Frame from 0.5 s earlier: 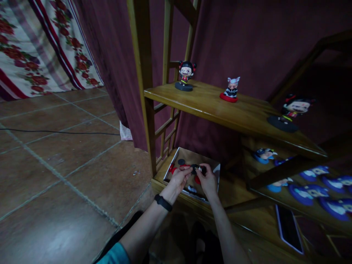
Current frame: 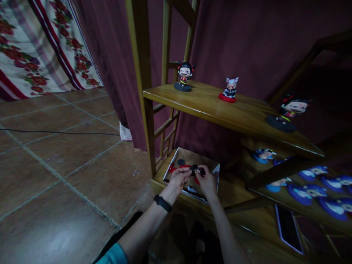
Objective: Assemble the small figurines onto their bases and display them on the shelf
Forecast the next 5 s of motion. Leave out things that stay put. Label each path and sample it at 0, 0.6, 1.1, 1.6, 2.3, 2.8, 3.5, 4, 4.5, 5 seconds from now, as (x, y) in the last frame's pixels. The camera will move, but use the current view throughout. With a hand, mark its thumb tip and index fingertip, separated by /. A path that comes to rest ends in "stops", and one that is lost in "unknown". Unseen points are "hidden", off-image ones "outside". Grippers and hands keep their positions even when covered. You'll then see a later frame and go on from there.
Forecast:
right hand: (197, 172)/(198, 168) (196, 172)/(196, 169) (195, 172)/(195, 168) (194, 174)/(192, 170) (193, 172)/(194, 167) (193, 172)/(192, 171) (193, 172)/(194, 169) (194, 174)/(197, 170) (193, 176)/(195, 173) (193, 177)/(195, 175)

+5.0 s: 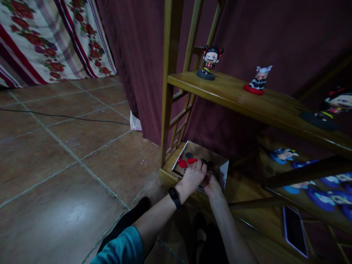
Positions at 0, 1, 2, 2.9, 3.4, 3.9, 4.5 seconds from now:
black-haired figurine with red hair ties: (208, 166) (208, 167) (201, 165) (202, 160) (204, 39) hidden hidden
dark gray round base: hidden hidden (199, 173) (201, 166) (201, 70) (200, 72) (199, 74)
left hand: (201, 171)/(204, 165) (201, 175)/(206, 168) (204, 174)/(198, 169) (217, 181)/(205, 167) (254, 66)/(206, 61) unknown
right hand: (202, 171)/(204, 168) (203, 171)/(204, 168) (207, 171)/(203, 170) (223, 178)/(215, 170) (232, 182)/(222, 172) (237, 181)/(228, 172) (241, 180)/(233, 172)

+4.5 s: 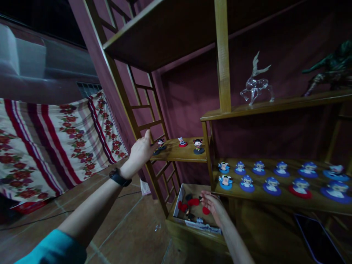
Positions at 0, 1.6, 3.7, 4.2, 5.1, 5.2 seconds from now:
dark gray round base: (189, 197) (189, 197) hidden (191, 197) (182, 200) (182, 200)
right hand: (206, 196)/(204, 193) (209, 195)/(207, 192) (209, 196)/(209, 196) (211, 200)/(208, 196) (206, 206)/(206, 199) (206, 206)/(206, 201)

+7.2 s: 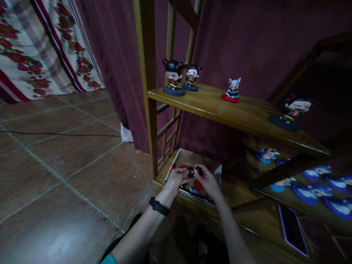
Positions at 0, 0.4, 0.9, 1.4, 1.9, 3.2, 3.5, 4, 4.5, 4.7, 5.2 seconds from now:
black-haired figurine with red hair ties: (196, 171) (196, 173) (196, 173) (195, 174) (195, 170) (193, 169) (193, 165) (196, 163) (198, 164) (198, 166) (193, 164)
dark gray round base: (189, 174) (191, 177) (191, 178) (191, 179) (191, 175) (193, 176) (193, 172) stops
left hand: (191, 172)/(191, 170) (191, 172)/(190, 173) (190, 173)/(189, 174) (190, 174)/(188, 175) (192, 172)/(190, 172) (192, 174)/(192, 171) (192, 173)/(192, 168) (197, 173)/(194, 165) stops

